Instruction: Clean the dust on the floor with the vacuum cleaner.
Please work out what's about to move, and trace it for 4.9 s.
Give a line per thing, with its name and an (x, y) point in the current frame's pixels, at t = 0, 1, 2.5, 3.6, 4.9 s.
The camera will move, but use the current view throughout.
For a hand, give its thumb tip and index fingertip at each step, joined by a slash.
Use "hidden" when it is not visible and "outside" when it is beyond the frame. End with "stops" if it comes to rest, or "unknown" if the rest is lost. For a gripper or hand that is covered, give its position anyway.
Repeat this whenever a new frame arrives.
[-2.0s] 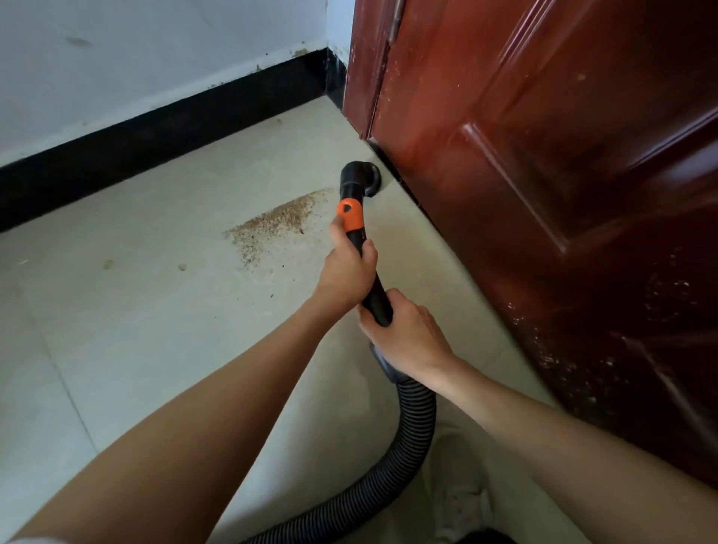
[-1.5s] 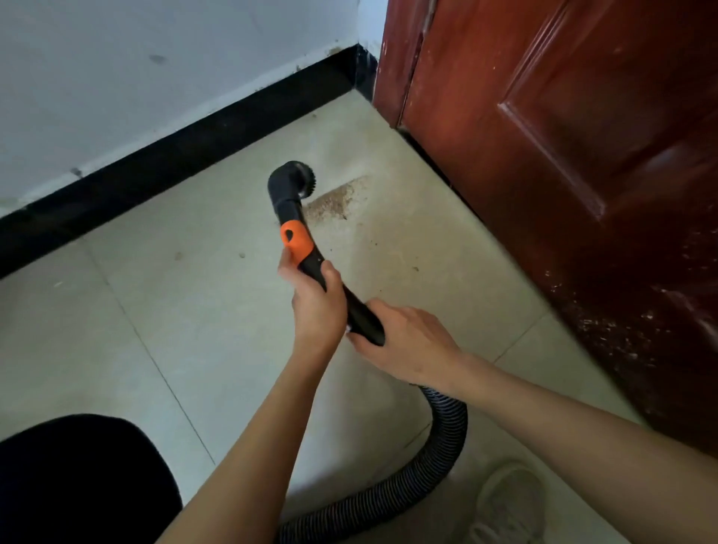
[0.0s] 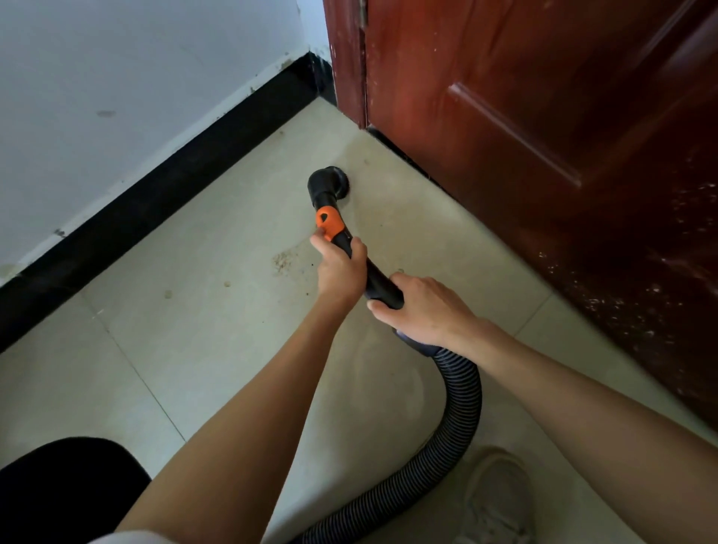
black vacuum hose with brush nozzle: (395, 301) (407, 317) (411, 319) (339, 456) (403, 387)
left hand: (353, 238)/(331, 230) (376, 241)/(350, 227) (373, 256)/(354, 249) (267, 385)/(251, 376) (345, 306)/(331, 304)
right hand: (368, 299)/(391, 299) (380, 313)/(403, 316) (381, 316)/(406, 323) (298, 475)/(338, 466) (361, 389)/(398, 391)

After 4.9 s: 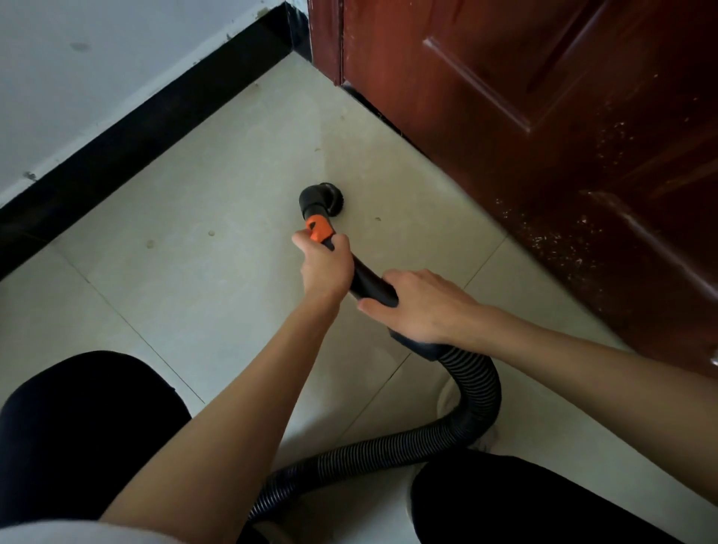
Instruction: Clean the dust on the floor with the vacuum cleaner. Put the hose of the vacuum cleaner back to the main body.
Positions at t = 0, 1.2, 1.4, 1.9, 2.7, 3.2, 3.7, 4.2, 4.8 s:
black vacuum hose with brush nozzle: (388, 299) (355, 355) (358, 381) (368, 403) (379, 304) (361, 208) (350, 177) (296, 242) hidden
left hand: (335, 236)/(322, 236) (328, 267)/(312, 254) (332, 290)/(315, 275) (350, 304)/(336, 288) (357, 225)/(337, 207) (328, 145)/(298, 130) (322, 114)/(297, 102) (247, 172)/(217, 163) unknown
right hand: (354, 297)/(384, 303) (327, 342)/(357, 352) (331, 368)/(362, 375) (340, 388)/(371, 397) (352, 289)/(372, 303) (334, 198)/(353, 209) (320, 154)/(336, 166) (248, 225)/(280, 236) unknown

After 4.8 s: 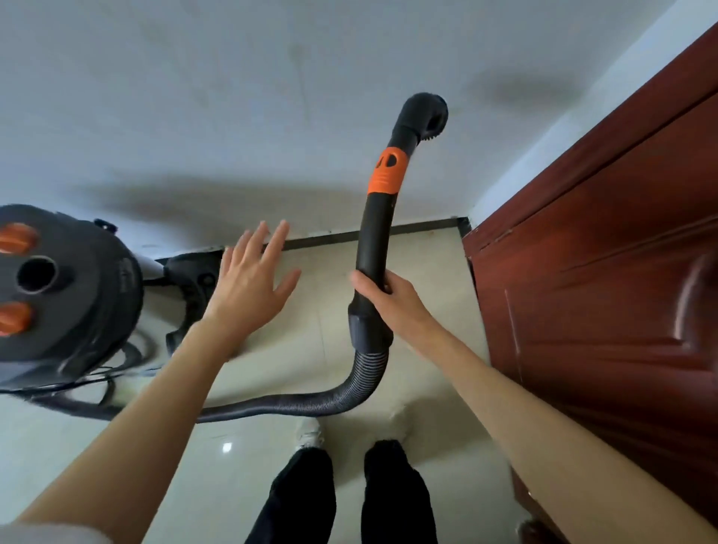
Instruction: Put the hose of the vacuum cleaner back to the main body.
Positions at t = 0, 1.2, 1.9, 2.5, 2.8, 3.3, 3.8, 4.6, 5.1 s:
black vacuum hose with brush nozzle: (369, 320) outside (4, 240) (12, 224) (17, 223) (22, 230) outside outside outside
left hand: (296, 269)/(282, 219) outside (22, 325)/(9, 310) (27, 321)/(13, 318) (24, 319)/(15, 318) (29, 319)/(15, 317) outside outside outside
right hand: (349, 276)/(352, 287) outside outside outside outside/(2, 231) outside/(13, 226) outside outside outside

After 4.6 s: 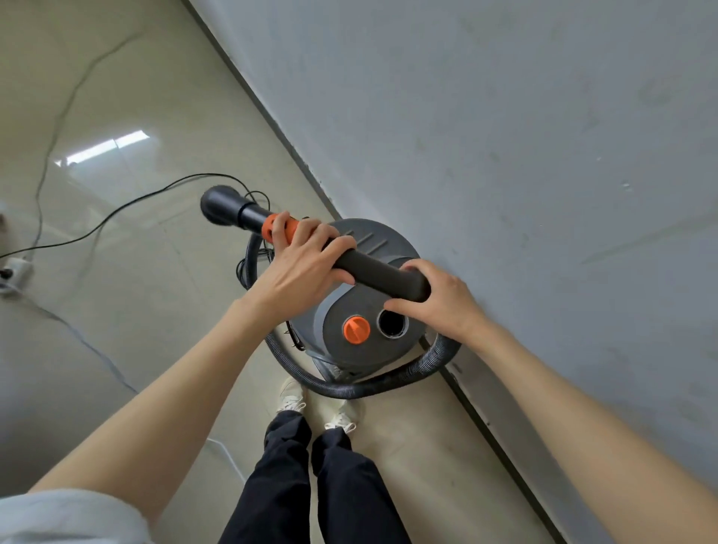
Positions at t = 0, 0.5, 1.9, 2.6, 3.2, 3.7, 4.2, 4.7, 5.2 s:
black vacuum hose with brush nozzle: (413, 287) (406, 266) (342, 124) (334, 214) (324, 270) (346, 275) (357, 284) (351, 286) (349, 282)
left hand: (356, 270)/(347, 246) (327, 258)/(316, 232) (254, 199)/(233, 156) (265, 228)/(249, 208) (246, 260)/(247, 236) (295, 238)/(297, 221) (302, 238)/(300, 221) (303, 243)/(301, 237) (303, 245)/(302, 237)
right hand: (383, 303)/(398, 277) (402, 300)/(414, 284) (443, 211)/(463, 209) (375, 205)/(392, 187) (331, 206)/(326, 199) (321, 210)/(309, 207) (327, 216)/(327, 212) (318, 223)/(323, 214) (319, 227)/(325, 217)

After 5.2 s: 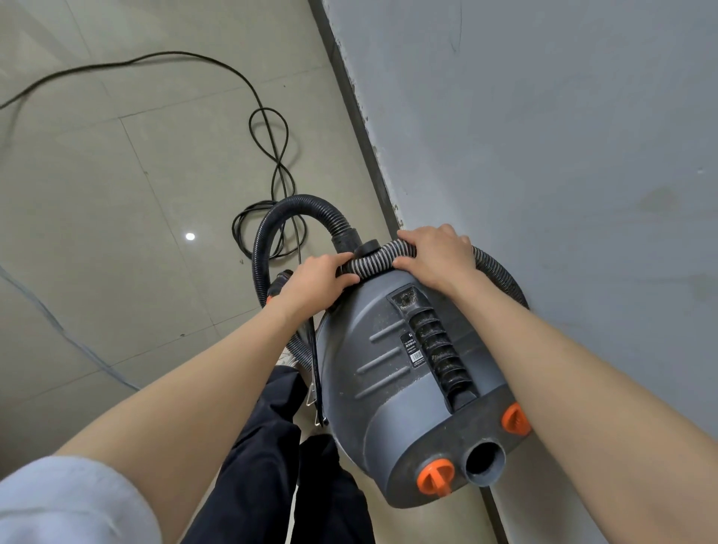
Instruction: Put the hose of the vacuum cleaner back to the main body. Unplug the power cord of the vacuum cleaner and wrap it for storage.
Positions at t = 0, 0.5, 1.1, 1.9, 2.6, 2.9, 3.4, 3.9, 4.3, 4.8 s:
black vacuum hose with brush nozzle: (370, 264) (347, 265) stops
black power cord with plug: (202, 56) (202, 56) (202, 56) (202, 56) (202, 56) outside outside outside outside outside
left hand: (358, 273)/(354, 251) (214, 248)/(174, 153) unknown
right hand: (391, 253)/(398, 228) (347, 243)/(379, 134) unknown

